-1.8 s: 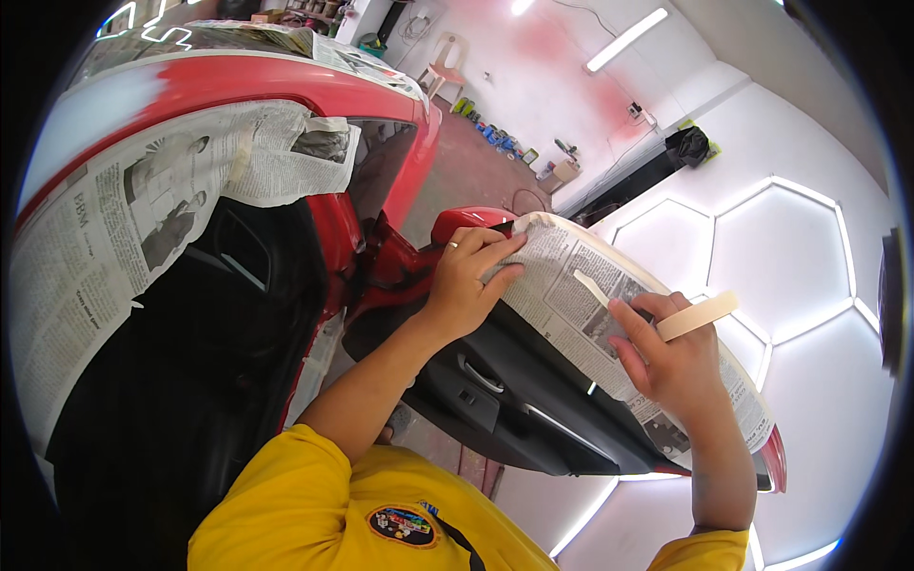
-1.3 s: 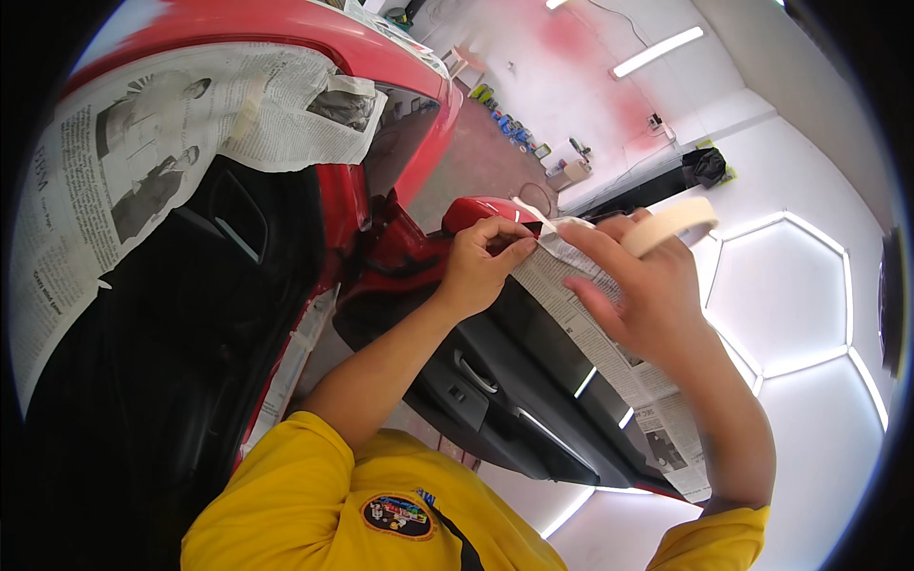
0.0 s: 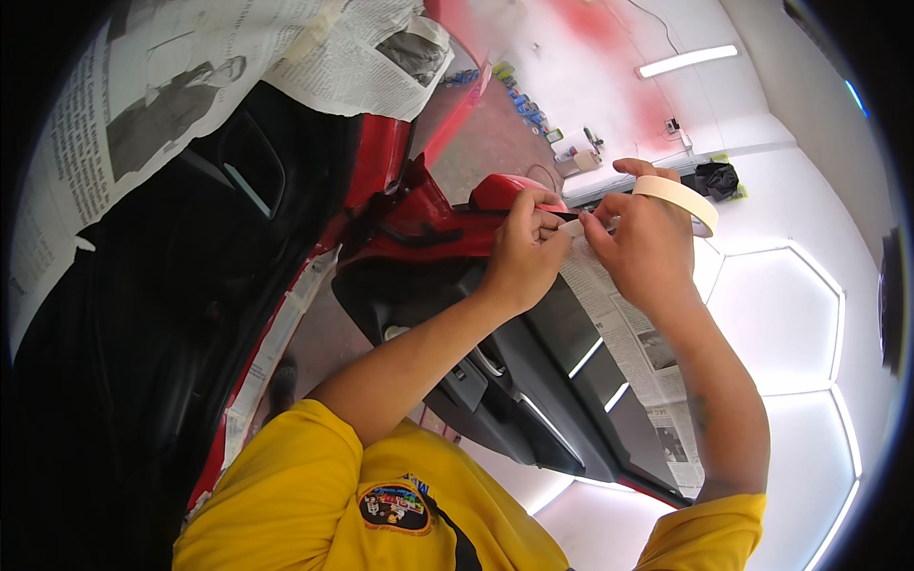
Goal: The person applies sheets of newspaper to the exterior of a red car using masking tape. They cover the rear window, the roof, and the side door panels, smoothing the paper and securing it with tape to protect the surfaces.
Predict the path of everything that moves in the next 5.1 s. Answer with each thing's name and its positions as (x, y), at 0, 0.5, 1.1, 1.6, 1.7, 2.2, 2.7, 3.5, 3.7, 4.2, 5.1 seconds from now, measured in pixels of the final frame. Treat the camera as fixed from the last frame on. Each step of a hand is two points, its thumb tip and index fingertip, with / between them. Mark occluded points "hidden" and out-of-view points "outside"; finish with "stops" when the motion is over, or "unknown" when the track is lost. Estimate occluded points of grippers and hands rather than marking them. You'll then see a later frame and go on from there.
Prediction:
roll of masking tape: (677, 203) (670, 184) (857, 359) (583, 500) (602, 509) (609, 542) (542, 536) (550, 538) (559, 534) (673, 552) (680, 517)
newspaper sheet with business headline: (626, 340) (630, 331) (650, 329) (689, 386) (689, 386) (689, 386) (689, 386) (689, 386) (689, 386) (689, 386) (703, 372)
left hand: (571, 232)/(556, 202) (580, 231)/(546, 201) (566, 230)/(570, 192) (592, 278)/(604, 236) (607, 429)/(635, 428) (586, 547)/(618, 543) (515, 539)/(535, 532) (528, 522)/(526, 516) (556, 529)/(556, 526) (682, 533)/(691, 530) (718, 452)/(739, 458)
right hand: (594, 222)/(608, 222) (604, 227)/(617, 200) (820, 294)/(838, 264) (558, 504)/(620, 493) (576, 519)/(638, 511) (575, 549)/(640, 533) (521, 547)/(574, 525) (543, 536)/(568, 526) (562, 533)/(583, 526) (660, 553)/(666, 529) (700, 512)/(695, 506)

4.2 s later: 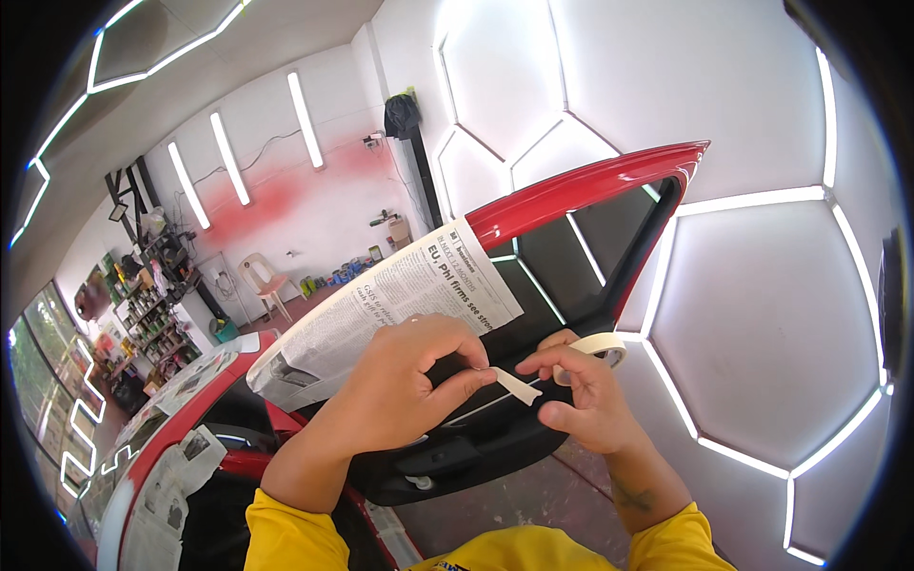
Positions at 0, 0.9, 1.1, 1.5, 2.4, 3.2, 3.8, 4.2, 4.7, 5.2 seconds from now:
roll of masking tape: (597, 351) (551, 325) (568, 276) (565, 270) (553, 270) (600, 300) (591, 479) (574, 469) (580, 489) (593, 480)
newspaper sheet with business headline: (374, 307) (348, 318) (349, 316) (351, 316) (352, 309) (343, 307) (361, 324) stops
left hand: (484, 378)/(472, 370) (461, 269)/(459, 240) (457, 264)/(458, 239) (458, 266)/(464, 232) (457, 258)/(474, 226) (469, 253)/(462, 223) (528, 409)/(518, 384) (389, 406)/(361, 392) (336, 354)/(296, 331) (490, 292)/(447, 239)
right hand: (534, 405)/(528, 370) (556, 287)/(547, 294) (504, 251)/(496, 263) (497, 239)/(493, 253) (485, 257)/(489, 257) (525, 292)/(550, 311) (585, 489)/(594, 452) (572, 484)/(572, 438) (579, 504)/(576, 467) (588, 495)/(592, 457)

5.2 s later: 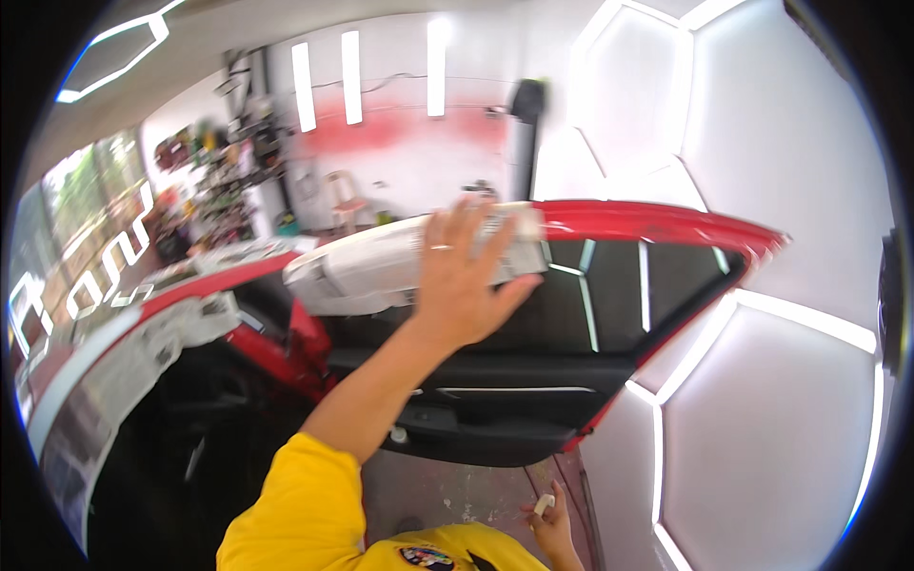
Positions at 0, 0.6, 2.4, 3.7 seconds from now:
left hand: (525, 280)/(505, 216) (341, 271)/(323, 243) unknown
right hand: (532, 517)/(555, 485) (531, 505)/(548, 476) outside unknown

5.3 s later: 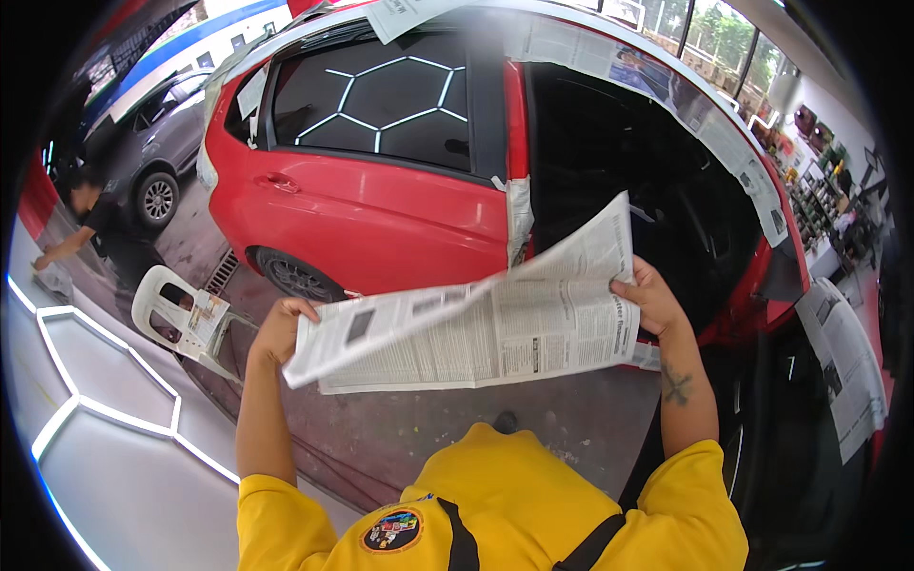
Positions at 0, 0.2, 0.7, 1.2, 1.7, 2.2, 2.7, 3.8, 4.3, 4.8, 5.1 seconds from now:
roll of masking tape: hidden hidden hidden (616, 371) (660, 238) (681, 229) (697, 221) (710, 188) (658, 218) (635, 231) (621, 239)
classifieds newspaper sheet: (478, 325) (474, 379) (529, 426) (558, 350) (594, 312) (606, 287) (607, 294) (623, 225) (575, 221) (563, 222) (543, 215)
left hand: (320, 317)/(317, 315) (338, 336)/(329, 339) (384, 438)/(380, 435) (557, 375)/(553, 363) (585, 267)/(579, 262) (589, 245)/(591, 246) (598, 233)/(599, 232) (587, 260)/(589, 255) (552, 230)/(556, 228) (536, 177)/(541, 178) (510, 159)/(515, 160)
right hand: (611, 285)/(606, 264) (620, 343)/(628, 341) (627, 374)/(629, 368) (611, 349)/(605, 343) (630, 258)/(627, 246) (646, 247)/(646, 237) (682, 222)/(674, 233) (678, 189)/(673, 199) (627, 226)/(618, 232) (607, 243)/(595, 249) (600, 244)/(590, 253)

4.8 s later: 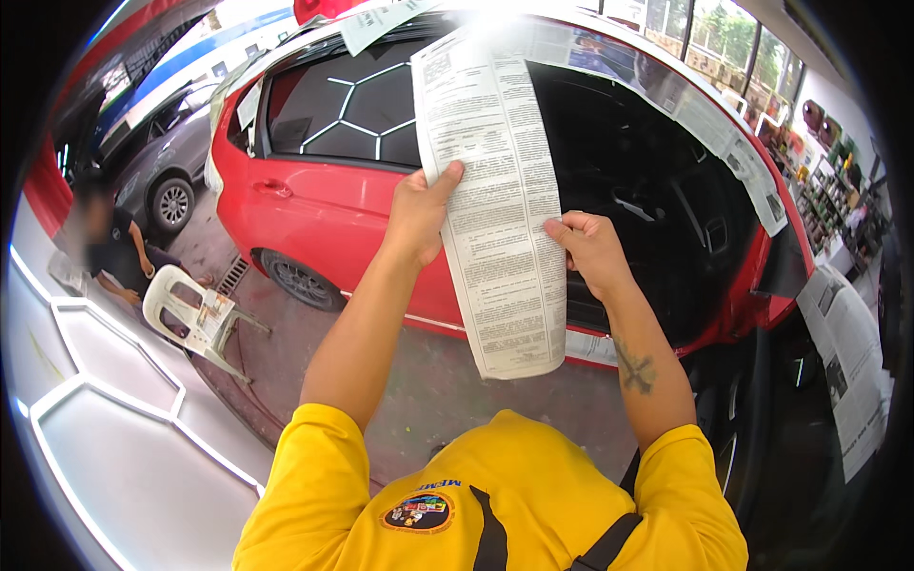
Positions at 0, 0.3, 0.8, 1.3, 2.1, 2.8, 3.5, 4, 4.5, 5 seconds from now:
roll of masking tape: (577, 212) (565, 221) (546, 251) (493, 164) (420, 68) (434, 81) (382, 85) (404, 85) (446, 94) (370, 84)
classifieds newspaper sheet: (493, 207) (476, 202) (431, 230) (342, 253) (334, 127) (342, 115) (336, 113) (339, 115) (349, 114) (336, 113)
left hand: (456, 164)/(468, 166) (436, 151)/(447, 152) (380, 208)/(389, 203) (292, 245)/(298, 239) (262, 166)/(257, 171) (362, 121)/(357, 89) (357, 125)/(355, 90) (356, 126)/(353, 91) (353, 125)/(351, 91) (356, 127)/(344, 87)
right hand: (545, 226)/(536, 234) (539, 228)/(532, 239) (516, 270)/(518, 276) (440, 257)/(442, 263) (393, 76)/(401, 78) (415, 83)/(425, 84) (358, 93)/(365, 93) (383, 92)/(385, 92) (426, 94)/(430, 96) (347, 92)/(349, 90)

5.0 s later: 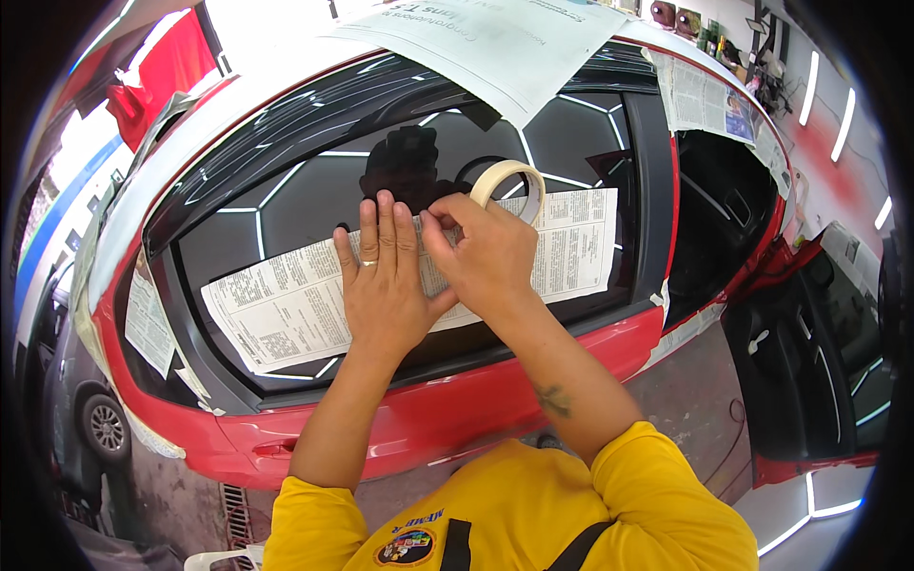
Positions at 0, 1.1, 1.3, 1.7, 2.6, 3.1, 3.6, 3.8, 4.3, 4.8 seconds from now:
roll of masking tape: (508, 191) (679, 200) (621, 214) (561, 203) (570, 202) stops
classifieds newspaper sheet: (414, 274) (445, 262) (432, 268) (435, 273) (423, 279) (411, 284) (413, 284) (430, 278) (431, 276) (409, 282)
left hand: (457, 284)/(399, 204) (447, 284)/(386, 207) (449, 280)/(395, 204) (456, 217)/(410, 145) (305, 266)/(208, 231) (234, 292)/(153, 274) (191, 318)/(134, 337) (426, 238)/(338, 175) (373, 239)/(263, 199) (253, 285)/(160, 278)
right hand: (430, 218)/(438, 212) (626, 188)/(631, 192) (536, 216)/(549, 213) (475, 234)/(486, 209) (482, 240)/(488, 208) stops

